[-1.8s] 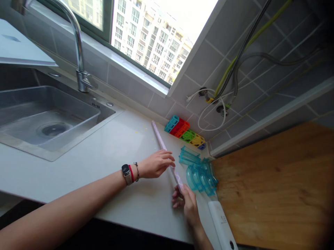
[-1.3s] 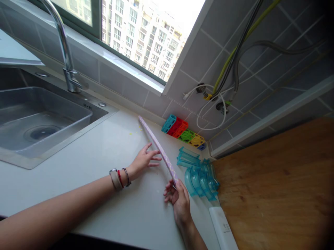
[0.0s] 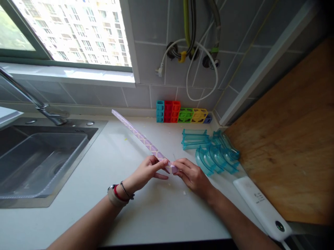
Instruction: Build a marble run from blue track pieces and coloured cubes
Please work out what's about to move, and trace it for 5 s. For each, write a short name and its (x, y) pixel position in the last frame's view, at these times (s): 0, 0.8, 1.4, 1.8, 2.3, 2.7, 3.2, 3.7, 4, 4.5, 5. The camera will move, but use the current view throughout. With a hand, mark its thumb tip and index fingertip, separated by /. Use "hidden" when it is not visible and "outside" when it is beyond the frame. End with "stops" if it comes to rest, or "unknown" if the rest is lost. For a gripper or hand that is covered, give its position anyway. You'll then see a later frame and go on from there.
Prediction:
lilac snake twist puzzle: (145, 141) (138, 137) (148, 150) (147, 158) (156, 163) (156, 168) (150, 161) (157, 162) (163, 169) (165, 166) (161, 163)
left hand: (169, 161)/(171, 167) (172, 165)/(174, 169) (162, 153)/(164, 152) (165, 158)/(161, 159) (165, 166)/(162, 167) (173, 180)/(167, 175) (174, 168)/(170, 169) (172, 164)/(168, 171) (174, 174)/(171, 181) (176, 170)/(172, 175) (174, 167)/(170, 170)
right hand: (177, 173)/(169, 165) (177, 169)/(176, 163) (192, 156)/(190, 158) (188, 158)/(185, 161) (192, 164)/(185, 160) (189, 164)/(181, 157) (174, 173)/(174, 168) (178, 175)/(177, 167) (182, 189)/(179, 181) (178, 180)/(174, 167) (181, 170)/(177, 164)

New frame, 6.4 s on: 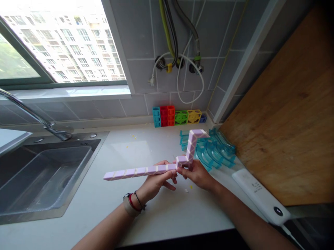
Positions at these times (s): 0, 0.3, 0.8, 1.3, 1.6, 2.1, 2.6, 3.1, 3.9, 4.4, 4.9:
lilac snake twist puzzle: (164, 168) (168, 164) (179, 178) (178, 165) (178, 165) (183, 160) (186, 177) (178, 160) (189, 158) (202, 168) (198, 164)
left hand: (176, 171)/(173, 171) (172, 166)/(170, 166) (175, 180)/(175, 179) (176, 172)/(174, 171) (176, 173)/(174, 172) (172, 165)/(172, 167) (176, 181)/(175, 184) (176, 173)/(172, 174) (172, 165)/(171, 168) (176, 172)/(175, 178) (177, 172)/(178, 175)
right hand: (178, 170)/(176, 168) (181, 164)/(179, 165) (188, 189)/(180, 176) (181, 166)/(178, 168) (181, 169)/(179, 171) (180, 166)/(178, 165) (190, 191)/(181, 180) (183, 171)/(177, 171) (181, 167)/(181, 164) (188, 190)/(182, 177) (186, 178)/(177, 163)

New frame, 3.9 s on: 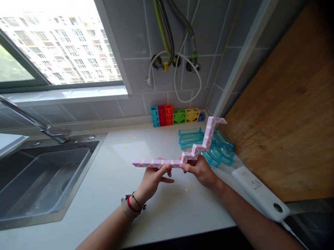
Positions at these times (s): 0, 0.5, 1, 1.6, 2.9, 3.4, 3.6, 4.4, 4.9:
lilac snake twist puzzle: (188, 157) (201, 167) (197, 163) (193, 160) (195, 156) (202, 157) (209, 163) (199, 149) (201, 146)
left hand: (171, 165)/(170, 168) (175, 172)/(174, 178) (176, 172)/(178, 175) (173, 166)/(173, 170) (176, 169)/(178, 177) (174, 169)/(170, 176) (172, 168)/(171, 185) (171, 164)/(173, 169) (172, 167)/(172, 173)
right hand: (179, 167)/(180, 164) (187, 189)/(181, 177) (185, 177)/(176, 163) (178, 172)/(175, 166) (177, 168)/(175, 167) (179, 175)/(178, 167) (183, 181)/(179, 169) (179, 164)/(175, 158) (178, 173)/(180, 156)

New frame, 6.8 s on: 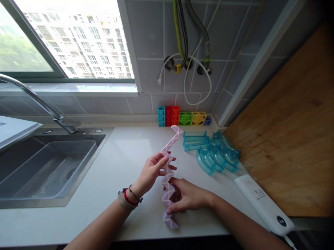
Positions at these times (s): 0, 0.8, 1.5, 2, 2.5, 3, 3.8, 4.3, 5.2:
lilac snake twist puzzle: (168, 177) (170, 199) (175, 204) (174, 199) (172, 204) (172, 207) (171, 202) (167, 176) (143, 155)
left hand: (168, 156)/(170, 155) (180, 172)/(183, 181) (181, 183)/(192, 201) (179, 169)/(179, 169) (180, 169)/(180, 175) (176, 181)/(185, 192) (181, 169)/(182, 176) (154, 146)/(157, 148) (133, 144)/(127, 145)
right hand: (170, 217)/(165, 193) (186, 166)/(186, 170) (195, 187)/(187, 180) (180, 165)/(181, 168) (182, 163)/(181, 168) (192, 182)/(180, 179) (186, 157)/(178, 164) (182, 160)/(177, 164) (176, 166)/(174, 170)

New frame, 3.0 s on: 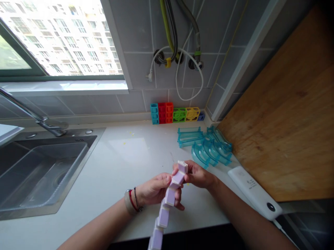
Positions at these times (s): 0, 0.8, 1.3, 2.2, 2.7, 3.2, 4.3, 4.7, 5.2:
lilac snake twist puzzle: (167, 205) (167, 200) (162, 174) (138, 155) (140, 156) (121, 150) (115, 145) stops
left hand: (171, 179)/(180, 189) (176, 167)/(177, 173) (147, 145)/(150, 147) (125, 144)/(119, 145) (161, 180)/(159, 174) (116, 176)/(116, 174) (179, 166)/(180, 169) (157, 117)/(154, 106) (158, 116)/(152, 114)
right hand: (186, 179)/(174, 177) (180, 154)/(172, 161) (176, 158)/(171, 162) (170, 164)/(170, 168) (171, 164)/(171, 167) (170, 165)/(170, 168) (169, 165)/(169, 169) (169, 168)/(168, 172) (169, 169)/(167, 172)

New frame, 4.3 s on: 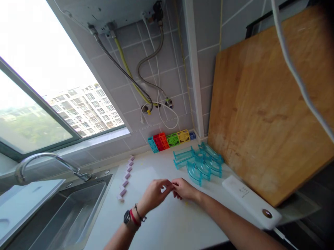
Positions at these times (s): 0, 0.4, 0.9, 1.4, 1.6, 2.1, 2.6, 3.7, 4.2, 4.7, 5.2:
stack of blue cubes: (153, 144) (153, 144) (153, 148) (142, 174) (144, 189) (162, 199) (156, 193) (144, 186) (147, 188) (139, 184) (136, 185)
red cube: (157, 138) (157, 138) (156, 141) (145, 162) (150, 172) (167, 181) (158, 176) (140, 171) (147, 173) (133, 171) (129, 172)
red cube: (159, 143) (159, 143) (159, 146) (149, 168) (154, 183) (171, 192) (164, 184) (146, 176) (153, 180) (159, 168) (149, 202)
red cube: (161, 148) (161, 148) (161, 150) (153, 173) (158, 194) (175, 205) (171, 194) (152, 179) stops
left hand: (171, 186)/(174, 189) (155, 147)/(151, 140) (155, 147)/(150, 146) (141, 169)/(135, 167) (139, 174)/(139, 170) (163, 185)/(162, 177) (156, 180)/(158, 176) (140, 176)/(144, 171) (145, 179)/(145, 172) (132, 176)/(136, 174) (127, 176)/(132, 174)
right hand: (169, 188)/(170, 192) (169, 191)/(169, 195) (169, 191)/(169, 195) (168, 189)/(170, 193) (167, 186)/(168, 181) (168, 183)/(165, 181) (168, 187)/(167, 181) (157, 172)/(157, 170) (156, 183)/(156, 175) (163, 168)/(161, 162) (154, 208)/(147, 197)

